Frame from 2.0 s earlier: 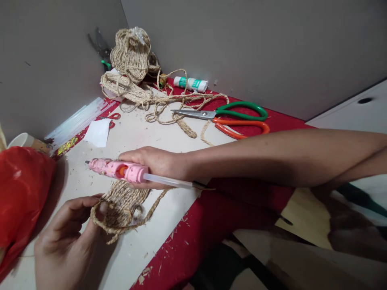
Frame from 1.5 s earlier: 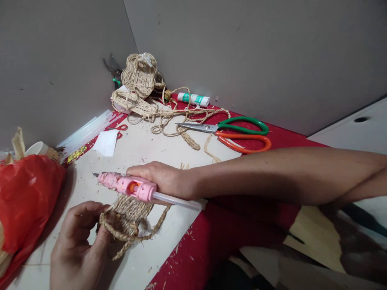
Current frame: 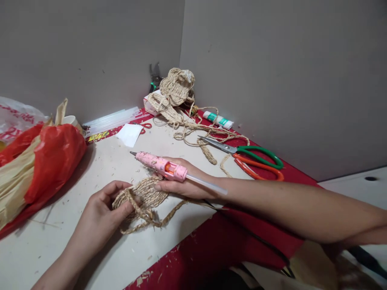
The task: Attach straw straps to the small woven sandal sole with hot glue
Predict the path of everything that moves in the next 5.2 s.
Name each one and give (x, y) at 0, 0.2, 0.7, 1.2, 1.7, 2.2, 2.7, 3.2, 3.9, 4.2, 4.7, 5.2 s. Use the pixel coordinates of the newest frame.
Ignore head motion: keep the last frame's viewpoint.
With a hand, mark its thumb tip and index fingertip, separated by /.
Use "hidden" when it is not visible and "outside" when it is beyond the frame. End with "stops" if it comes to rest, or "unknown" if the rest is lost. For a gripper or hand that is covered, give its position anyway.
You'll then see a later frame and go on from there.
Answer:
pink hot glue gun: (164, 167) (166, 168) (166, 166) (167, 166) (167, 164) (183, 146) (183, 177) (175, 196) (174, 197) (173, 197) (179, 185) (166, 160)
small woven straw sandal: (143, 198) (142, 201) (142, 201) (141, 202) (140, 201) (139, 199) (135, 208) (137, 207) (135, 207) (135, 207) (132, 209) (140, 196)
braided straw strand with frayed end: (178, 207) (178, 208) (178, 209) (179, 208) (179, 208) (183, 206) (175, 208) hidden hidden hidden (163, 217) (181, 203)
left hand: (136, 198)/(132, 193) (135, 198)/(133, 206) (136, 200)/(136, 199) (137, 201)/(135, 205) (135, 200)/(134, 205) (135, 199)/(134, 199) (132, 201)/(128, 196) (132, 204)/(132, 194) (132, 205)/(132, 194) (132, 204)/(132, 194) (130, 202)/(129, 192) (132, 194)/(126, 179)
right hand: (156, 189)/(143, 167) (155, 190)/(140, 160) (154, 190)/(141, 156) (155, 190)/(146, 173) (155, 189)/(155, 176) (160, 164)/(158, 164) (170, 201)/(161, 190) (161, 221)/(174, 211) (156, 221)/(172, 212) (156, 220)/(172, 211) (160, 203)/(157, 194) (157, 182)/(147, 166)

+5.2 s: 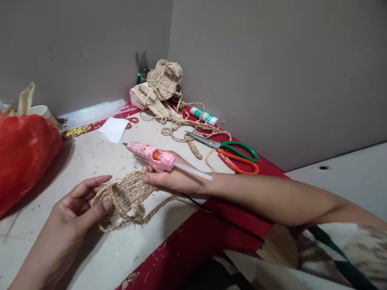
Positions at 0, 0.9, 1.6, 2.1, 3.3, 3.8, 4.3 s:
pink hot glue gun: (153, 156) (155, 154) (162, 147) (179, 167) (193, 167) stops
small woven straw sandal: (125, 196) (121, 192) (131, 184) (131, 185) (126, 194) (126, 194) (127, 190)
braided straw strand with frayed end: (168, 200) (167, 200) (169, 198) (168, 192) hidden hidden (192, 190)
left hand: (116, 195)/(110, 179) (110, 190)/(101, 170) (111, 198)/(108, 197) (112, 193)/(106, 188) (110, 200)/(107, 203) (108, 190)/(101, 192) (115, 197)/(110, 189)
right hand: (143, 180)/(133, 164) (143, 178)/(145, 172) (149, 168)/(152, 164) (182, 176)/(185, 171) (139, 187)/(137, 189) (141, 210)/(139, 215) (133, 207)/(129, 210)

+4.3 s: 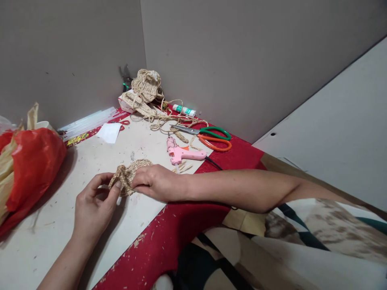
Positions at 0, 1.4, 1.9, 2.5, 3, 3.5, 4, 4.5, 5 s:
small woven straw sandal: (128, 177) (128, 174) (133, 174) (135, 183) (136, 185) stops
braided straw strand with frayed end: (180, 168) hidden (158, 229) (143, 230) (133, 242) (136, 241) (129, 235) stops
left hand: (119, 183)/(115, 179) (135, 185)/(131, 188) (132, 190)/(128, 198) (123, 190)/(121, 197) (125, 195)/(122, 198) (121, 191)/(115, 193) stops
right hand: (135, 189)/(132, 193) (137, 182)/(133, 183) (141, 152)/(131, 152) (140, 173)/(129, 165) (142, 166)/(134, 169) (141, 169)/(134, 174) (140, 170)/(133, 175) (142, 166)/(131, 167) (167, 141)/(165, 142)

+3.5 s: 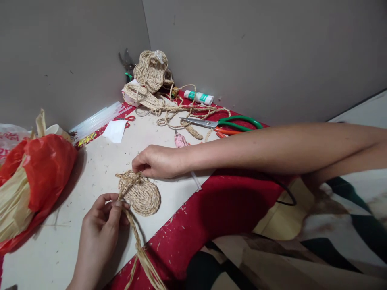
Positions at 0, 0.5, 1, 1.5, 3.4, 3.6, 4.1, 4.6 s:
small woven straw sandal: (140, 193) (140, 194) (141, 193) (140, 192) (135, 202) (136, 201) stops
scissors with green and orange handles: (220, 126) (220, 126) (220, 126) hidden (186, 207) (180, 217) (174, 216) (174, 213)
braided straw strand with frayed end: (141, 251) (134, 244) (135, 243) (137, 242) (107, 269) (109, 269) (121, 271) (121, 270)
left hand: (124, 199)/(120, 198) (123, 197)/(119, 196) (126, 197)/(120, 196) (126, 197)/(120, 196) (114, 205)/(115, 201) (115, 206)/(117, 200) (123, 206)/(118, 201) (124, 209)/(116, 198)
right hand: (145, 173)/(138, 179) (145, 174)/(137, 179) (146, 170)/(135, 171) (171, 146)/(169, 146) (198, 252)/(200, 223) (192, 266)/(200, 233) (182, 265)/(196, 226) (171, 232)/(189, 226)

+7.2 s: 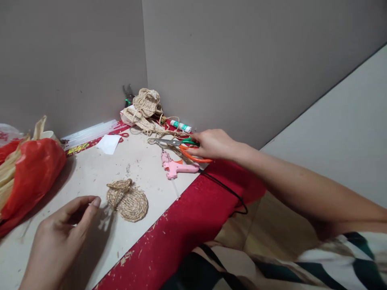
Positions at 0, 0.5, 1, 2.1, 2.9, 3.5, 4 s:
small woven straw sandal: (128, 201) (130, 200) (121, 210) (127, 209) (127, 194) (129, 179) (126, 177)
braided straw strand with frayed end: (64, 274) (63, 265) stops
left hand: (100, 207)/(96, 206) (118, 199)/(120, 180) (109, 218)/(109, 203) (115, 223)/(118, 204) (130, 214)/(112, 193) (128, 192)/(109, 174) (115, 181)/(100, 166)
right hand: (184, 150)/(196, 149) (178, 154)/(179, 156) (124, 218)/(130, 215) (134, 225)/(134, 227) (130, 211)/(132, 208) (130, 195)/(123, 196) (131, 199)/(129, 207)

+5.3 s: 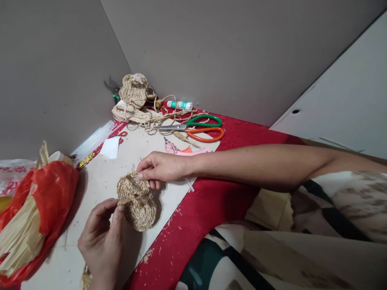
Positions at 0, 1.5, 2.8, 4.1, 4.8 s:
small woven straw sandal: (137, 201) (134, 196) (140, 207) (140, 208) (133, 205)
left hand: (124, 205)/(117, 203) (121, 196)/(120, 191) (127, 201)/(125, 199) (127, 209)/(122, 205) (123, 212)/(118, 206)
right hand: (137, 179)/(141, 183) (135, 178)/(137, 182) (142, 206)/(131, 194) (140, 207)/(136, 200) (140, 219)/(138, 206)

